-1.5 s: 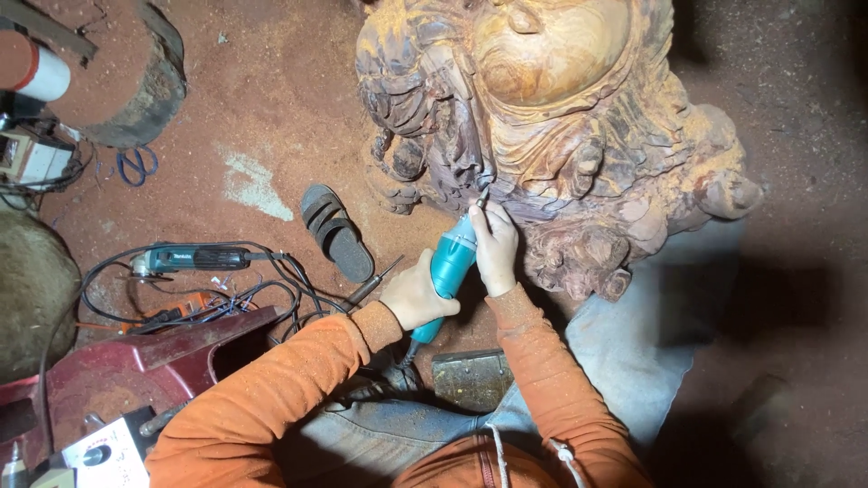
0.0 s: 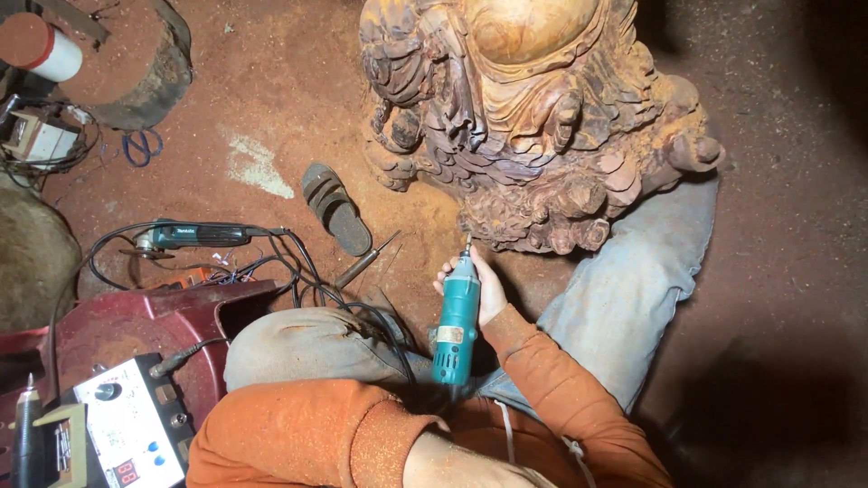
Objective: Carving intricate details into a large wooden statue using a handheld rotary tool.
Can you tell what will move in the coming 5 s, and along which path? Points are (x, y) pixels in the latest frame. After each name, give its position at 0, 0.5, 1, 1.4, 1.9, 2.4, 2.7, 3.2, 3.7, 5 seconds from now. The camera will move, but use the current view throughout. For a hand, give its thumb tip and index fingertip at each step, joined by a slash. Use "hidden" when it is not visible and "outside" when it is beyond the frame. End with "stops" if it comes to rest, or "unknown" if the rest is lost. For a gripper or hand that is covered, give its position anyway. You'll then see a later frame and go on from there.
teal handheld rotary tool: (458, 314) (460, 314) (460, 317) (456, 306) (459, 308) (462, 306) (466, 297) (471, 245) (471, 218) (467, 198)
right hand: (476, 245)/(457, 262) (476, 245)/(457, 262) (475, 247)/(458, 265) (474, 248)/(458, 266) (471, 250)/(457, 267) (476, 250)/(459, 269) (496, 239)/(475, 257) (509, 204)/(498, 208) (517, 188)/(504, 184) (508, 186)/(506, 190)

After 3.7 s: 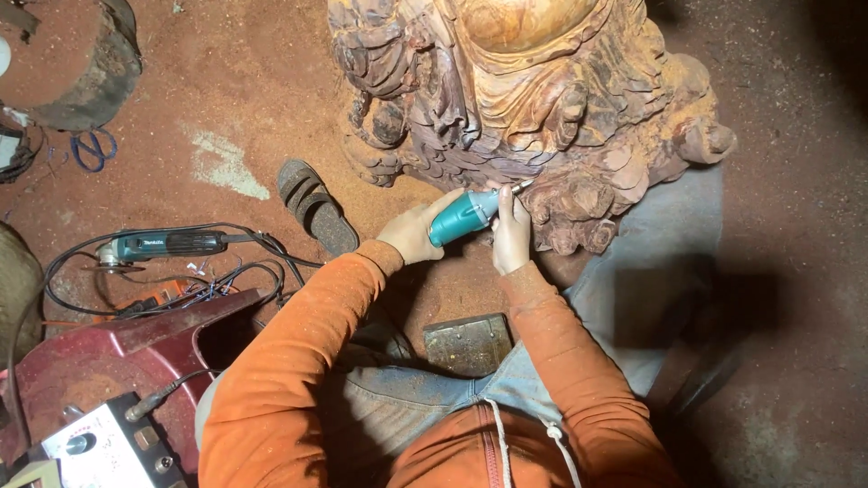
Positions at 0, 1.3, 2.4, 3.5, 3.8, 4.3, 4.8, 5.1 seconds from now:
teal handheld rotary tool: (457, 220) (451, 194) (458, 213) (461, 219) (458, 223) (460, 220) (459, 228) (461, 231)
left hand: (440, 251)/(460, 189) (426, 218)/(456, 165) (459, 242)/(465, 183) (461, 249)/(464, 198) (465, 251)/(461, 200) (463, 248)/(464, 198) (470, 257)/(462, 208) (473, 263)/(463, 214)
right hand: (506, 187)/(492, 180) (495, 181)/(493, 183) (487, 179)/(488, 189) (492, 187)/(493, 189) (480, 187)/(484, 194) (490, 187)/(492, 195) (478, 186)/(482, 197) (481, 182)/(484, 194)

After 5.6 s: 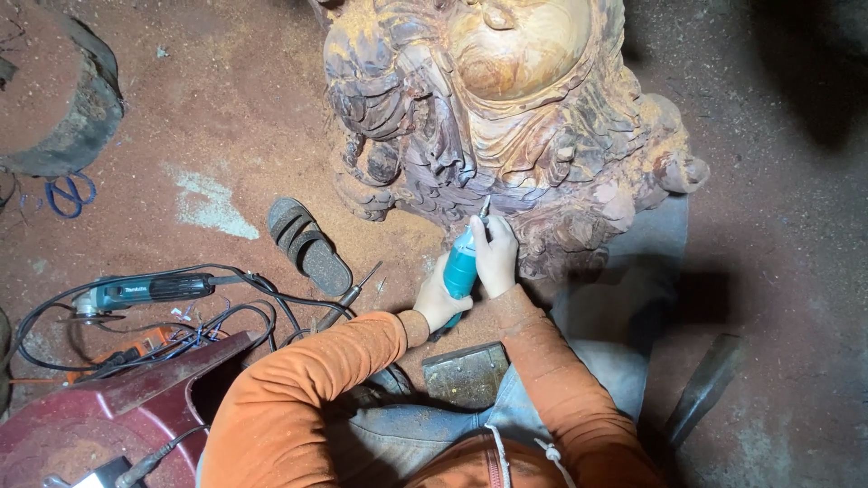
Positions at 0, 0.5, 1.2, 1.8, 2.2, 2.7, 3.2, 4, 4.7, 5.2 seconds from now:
teal handheld rotary tool: (460, 270) (447, 257) (445, 265) (459, 242) (457, 238) (459, 247) (466, 251) (466, 260) stops
left hand: (474, 300)/(460, 252) (446, 297)/(447, 244) (448, 303)/(445, 253) (442, 274)/(458, 224) (437, 266)/(456, 218) (451, 280)/(460, 230) (455, 289)/(465, 234) (468, 296)/(466, 242) stops
right hand: (473, 218)/(477, 231) (479, 213)/(469, 219) (471, 217)/(466, 228) (504, 222)/(502, 220) (501, 218)/(497, 222) (493, 217)/(492, 225) (509, 220)/(503, 218) (497, 217)/(494, 218) (510, 217)/(509, 213) (508, 218)/(500, 215)

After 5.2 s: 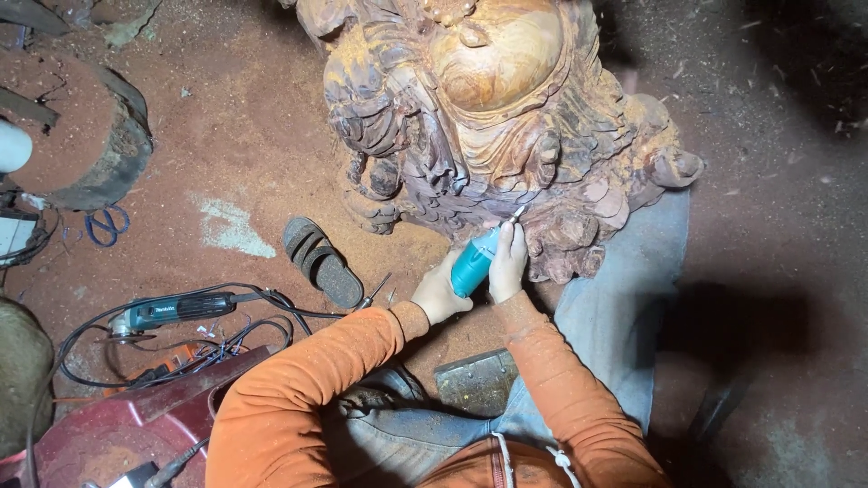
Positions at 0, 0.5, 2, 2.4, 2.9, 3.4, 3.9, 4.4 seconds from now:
left hand: (473, 304)/(466, 252) (479, 311)/(471, 260) (458, 296)/(465, 247) (455, 292)/(463, 242) (462, 295)/(462, 243) (462, 299)/(461, 250) (453, 291)/(461, 242) (460, 296)/(460, 248)
right hand: (502, 222)/(497, 220) (508, 225)/(494, 224) (498, 230)/(497, 227) (499, 228)/(496, 229) (492, 229)/(490, 236) (484, 231)/(484, 233) (491, 228)/(490, 233) (480, 229)/(484, 237)

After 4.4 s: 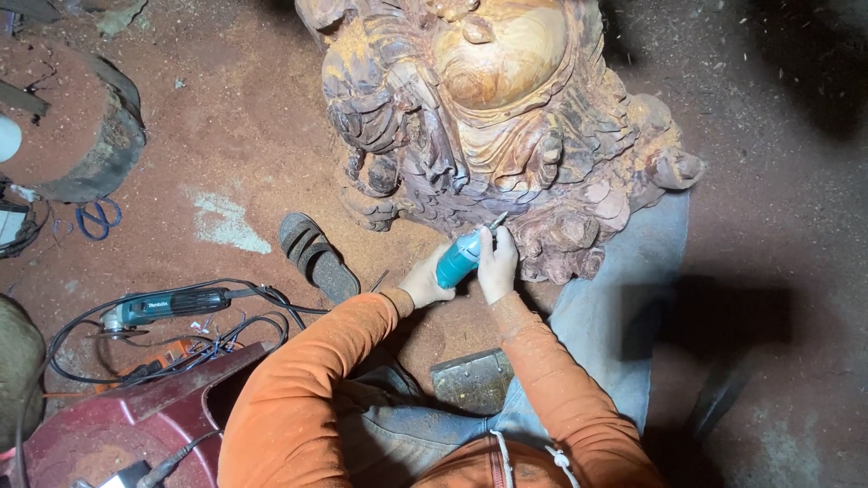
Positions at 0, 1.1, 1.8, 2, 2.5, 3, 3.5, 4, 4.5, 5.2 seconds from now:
teal handheld rotary tool: (458, 260) (470, 272) (465, 279) (469, 273) (467, 276) (472, 271) (460, 281) (469, 267) (471, 273) (463, 274)
left hand: (459, 294)/(459, 246) (475, 310)/(468, 261) (475, 312)/(464, 265) (475, 312)/(467, 262) (474, 312)/(465, 262) (471, 311)/(468, 259) (472, 310)/(461, 265) (465, 304)/(466, 251) (474, 312)/(468, 260) (471, 309)/(461, 261)
right hand: (480, 227)/(484, 235) (496, 229)/(489, 234) (484, 227)/(480, 236) (499, 228)/(488, 232) (494, 228)/(490, 236) (503, 229)/(499, 230) (478, 232)/(481, 245) (506, 227)/(505, 229) (506, 226)/(490, 228) (489, 226)/(486, 233)

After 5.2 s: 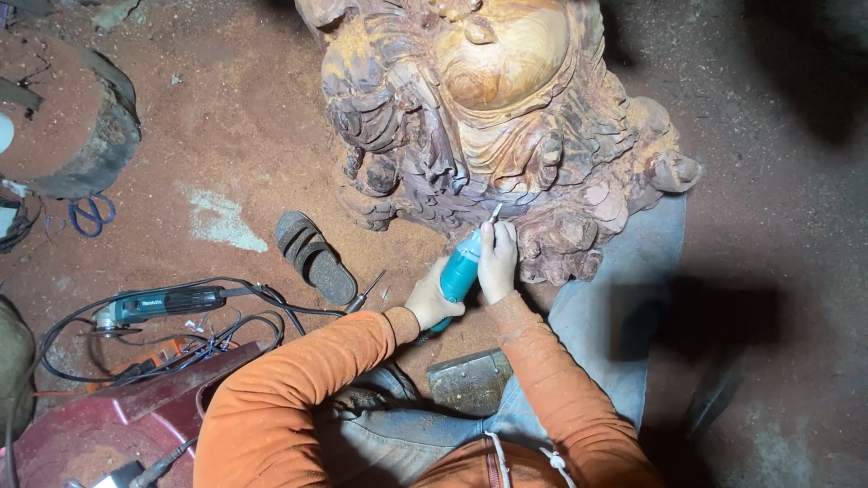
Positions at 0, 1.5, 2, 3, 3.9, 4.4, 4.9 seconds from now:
teal handheld rotary tool: (460, 271) (461, 278) (444, 285) (462, 268) (471, 271) (465, 272) (457, 269)
right hand: (486, 223)/(483, 231) (485, 230)/(473, 240) (446, 237)/(447, 251) (474, 221)/(475, 242) (483, 221)/(480, 237) (476, 219)/(474, 239) (460, 219)/(465, 241)

